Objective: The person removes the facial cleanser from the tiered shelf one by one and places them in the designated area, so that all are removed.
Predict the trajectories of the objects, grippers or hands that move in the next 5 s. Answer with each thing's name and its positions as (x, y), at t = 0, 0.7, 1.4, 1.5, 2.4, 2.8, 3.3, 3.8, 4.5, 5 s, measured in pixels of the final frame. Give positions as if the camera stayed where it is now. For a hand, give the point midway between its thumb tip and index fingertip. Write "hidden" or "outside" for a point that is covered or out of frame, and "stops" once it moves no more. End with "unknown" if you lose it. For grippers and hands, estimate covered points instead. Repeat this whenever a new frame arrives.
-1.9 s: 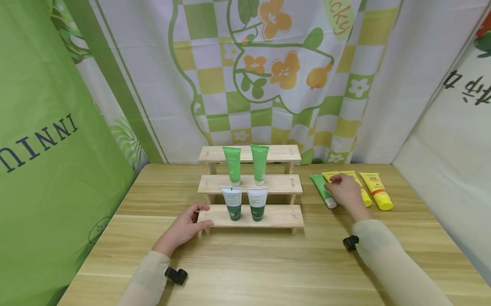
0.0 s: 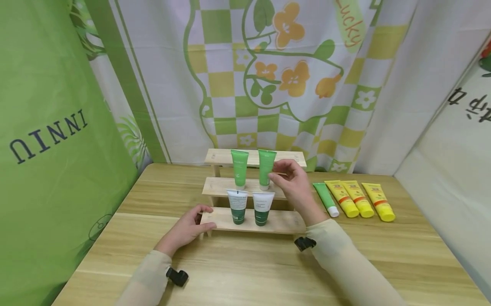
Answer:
light green tube with white cap: (265, 168) (266, 169) (270, 171) (271, 172) (301, 184) (317, 193) (342, 203) (389, 224) (407, 238) (402, 246)
right hand: (275, 169) (272, 168) (276, 170) (278, 172) (307, 183) (323, 190) (348, 200) (392, 219) (406, 226) (402, 233)

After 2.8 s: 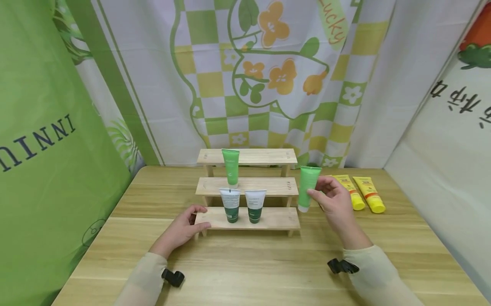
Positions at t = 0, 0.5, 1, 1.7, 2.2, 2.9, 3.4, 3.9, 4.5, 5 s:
light green tube with white cap: (307, 188) (332, 197) (377, 215) (395, 228) (390, 236) stops
right hand: (313, 186) (338, 194) (381, 210) (395, 217) (392, 224) (402, 226) (386, 215) (354, 201) (305, 187) (274, 172)

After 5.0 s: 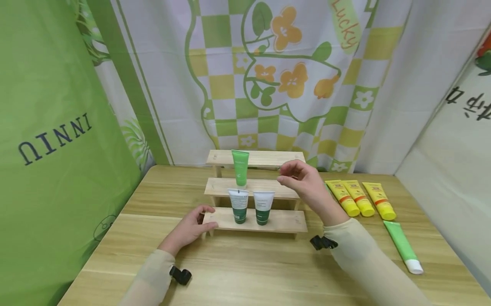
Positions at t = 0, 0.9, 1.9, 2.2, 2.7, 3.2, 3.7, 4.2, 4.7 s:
light green tube with white cap: (241, 168) (241, 168) (244, 170) (250, 171) (277, 175) (313, 191) (347, 206) (375, 223) (379, 232)
right hand: (282, 174) (252, 161) (249, 162) (258, 162) (286, 166) (323, 180) (355, 197) (380, 211) (383, 215)

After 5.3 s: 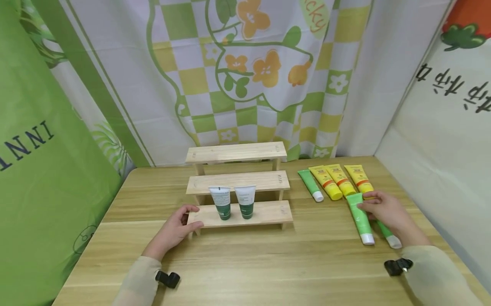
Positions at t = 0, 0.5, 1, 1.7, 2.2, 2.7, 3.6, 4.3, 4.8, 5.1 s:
light green tube with white cap: (360, 218) (360, 219) (359, 220) (363, 222) (350, 227) stops
right hand: (361, 199) (360, 202) (363, 204) (365, 203) (359, 198) (330, 195) (275, 198) (257, 196) stops

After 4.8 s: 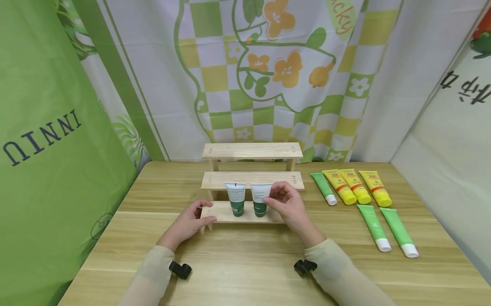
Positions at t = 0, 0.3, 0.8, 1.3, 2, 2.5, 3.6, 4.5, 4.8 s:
white and dark green tube: (260, 200) (260, 200) (263, 201) (279, 206) (317, 208) (342, 209) (358, 220) (358, 225) (356, 226)
right hand: (270, 194) (270, 194) (272, 193) (289, 198) (326, 198) (349, 199) (362, 206) (360, 211) (363, 210)

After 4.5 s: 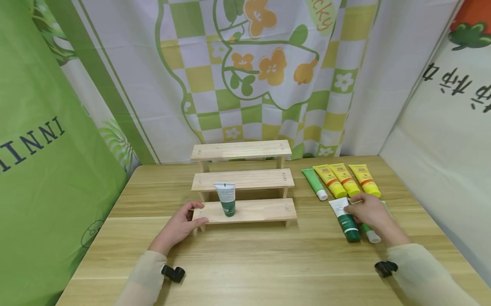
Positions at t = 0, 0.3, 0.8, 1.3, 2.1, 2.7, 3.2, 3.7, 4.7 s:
white and dark green tube: (226, 200) (226, 200) (226, 200) (226, 200) (226, 200) (227, 200) (227, 200) (235, 202) (282, 204)
right hand: (350, 205) (353, 204) (336, 199) (296, 200) (251, 195) (237, 194) (235, 192) (242, 192) (291, 193)

